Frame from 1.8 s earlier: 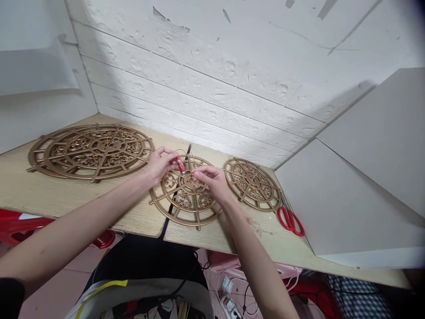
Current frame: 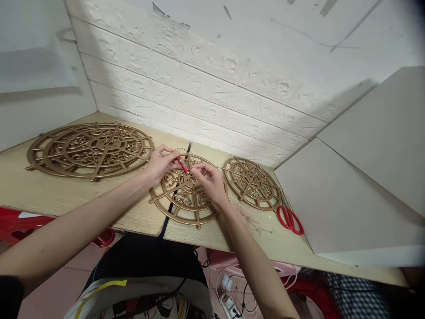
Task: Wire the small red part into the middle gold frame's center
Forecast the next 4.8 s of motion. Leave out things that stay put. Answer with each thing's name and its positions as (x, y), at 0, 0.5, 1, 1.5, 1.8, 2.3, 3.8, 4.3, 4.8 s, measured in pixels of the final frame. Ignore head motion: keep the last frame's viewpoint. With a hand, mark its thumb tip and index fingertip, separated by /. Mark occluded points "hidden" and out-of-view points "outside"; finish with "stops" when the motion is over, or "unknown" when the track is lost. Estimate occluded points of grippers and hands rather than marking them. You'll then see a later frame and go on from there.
small shiny red part: (183, 165) (168, 159) (167, 160) (168, 160) (167, 160) (168, 161) hidden (192, 174) (189, 150)
round ornate gold frame: (189, 188) (189, 188) (188, 186) (194, 185) (197, 185) stops
thin gold wire: (185, 153) (187, 153) (208, 157) (229, 155) (238, 152) (236, 153) (214, 155) (234, 154) (202, 151)
left hand: (179, 152)/(172, 152) (173, 145)/(168, 142) (171, 146)/(167, 143) (172, 146)/(168, 143) (172, 146)/(168, 143) (174, 147)/(171, 145) (185, 184)/(198, 189) (194, 177)/(204, 174) (189, 156)/(191, 147)
right hand: (193, 169)/(191, 169) (197, 172)/(197, 173) (202, 167)/(203, 168) (228, 157)/(228, 159) (237, 155)/(238, 155) (236, 157)/(241, 151) (211, 163)/(209, 165) (232, 156)/(233, 154) (208, 163)/(206, 162)

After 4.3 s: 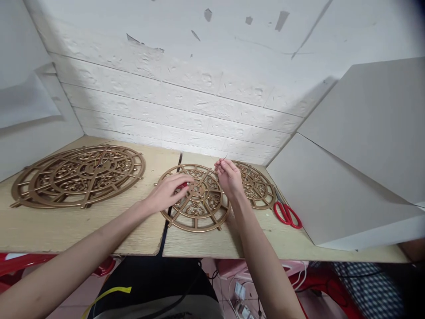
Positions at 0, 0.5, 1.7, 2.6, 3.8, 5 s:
small shiny red part: (185, 185) (178, 162) (181, 189) (180, 188) (175, 177) hidden
thin gold wire: (222, 160) (191, 161) (191, 166) (190, 166) (180, 170) (196, 163)
left hand: (187, 188)/(196, 183) (179, 169)/(181, 159) (189, 183)/(187, 174) (184, 175)/(180, 170) (170, 167)/(164, 163) (178, 183)/(187, 179)
right hand: (221, 162)/(222, 161) (199, 173)/(197, 172) (194, 177)/(191, 179) (196, 177)/(194, 177) (186, 184)/(186, 185) (195, 181)/(193, 182)

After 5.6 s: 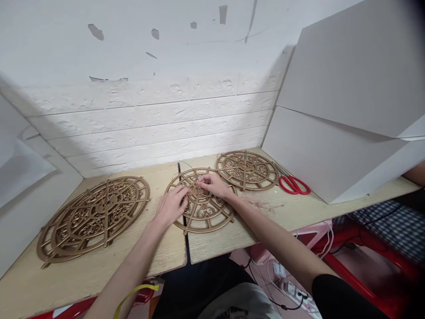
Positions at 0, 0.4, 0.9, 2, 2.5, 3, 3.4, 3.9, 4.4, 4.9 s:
small shiny red part: hidden hidden hidden (184, 202) (184, 203) (177, 184) (177, 187) (176, 191) (185, 196) (176, 192)
thin gold wire: (193, 170) (194, 170) (194, 170) (196, 168) (210, 163) (195, 171) (207, 168) (206, 170) (195, 182) (191, 183)
left hand: (186, 196)/(192, 194) (187, 197)/(192, 197) (187, 196)/(193, 196) (184, 196)/(189, 196) (183, 191)/(189, 189) (176, 180)/(178, 170) (171, 179)/(171, 170) (181, 182)/(176, 173) (192, 189)/(188, 184) (188, 185)/(187, 185)
right hand: (197, 184)/(197, 187) (197, 183)/(198, 186) (197, 183)/(198, 186) (199, 181)/(199, 185) (208, 170)/(207, 169) (203, 180)/(199, 179) (209, 172)/(207, 172) (209, 171)/(207, 172) (199, 183)/(198, 184) (195, 186)/(196, 186)

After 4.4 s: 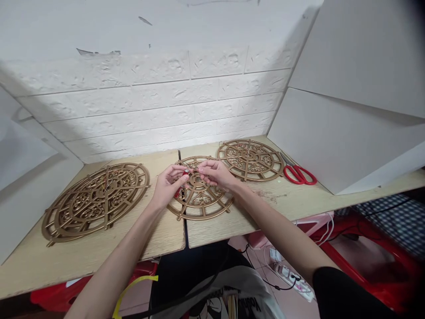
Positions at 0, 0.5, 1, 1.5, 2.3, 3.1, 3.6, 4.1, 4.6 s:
small shiny red part: (184, 183) (175, 179) (177, 181) (177, 181) (184, 196) stops

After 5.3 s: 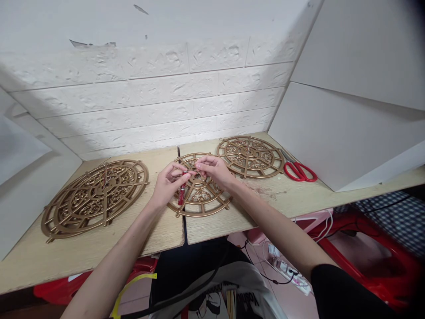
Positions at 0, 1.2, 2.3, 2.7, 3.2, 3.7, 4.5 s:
small shiny red part: (182, 192) (173, 181) (177, 184) stops
thin gold wire: (193, 169) (181, 178) hidden hidden hidden hidden hidden
left hand: (192, 176)/(186, 172) (172, 163)/(165, 166) (172, 169)/(168, 169) (173, 168)/(169, 169) (176, 167)/(170, 170) stops
right hand: (196, 166)/(196, 166) (186, 187)/(188, 188) (183, 193)/(186, 195) (183, 194)/(182, 193) (183, 196)/(179, 195) stops

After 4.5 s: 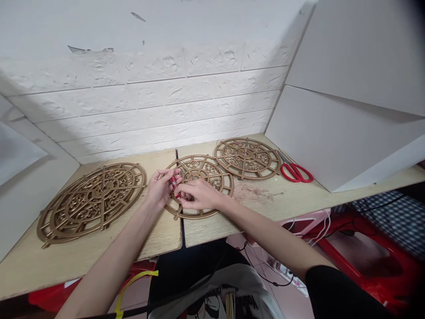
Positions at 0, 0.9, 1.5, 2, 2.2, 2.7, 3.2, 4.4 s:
small shiny red part: (175, 184) (175, 184) (152, 174) hidden hidden hidden hidden hidden
left hand: (175, 171)/(169, 172) (174, 170)/(168, 171) (159, 169)/(161, 166) (163, 178)/(160, 183) (162, 179)/(160, 182) (163, 178)/(160, 182) (178, 176)/(176, 177) (199, 185)/(199, 177)
right hand: (182, 200)/(177, 198) (182, 200)/(177, 198) (213, 152)/(211, 154) (214, 167)/(213, 168) (213, 166)/(212, 168) (212, 167)/(211, 168) (202, 167)/(201, 168) (198, 175)/(200, 178)

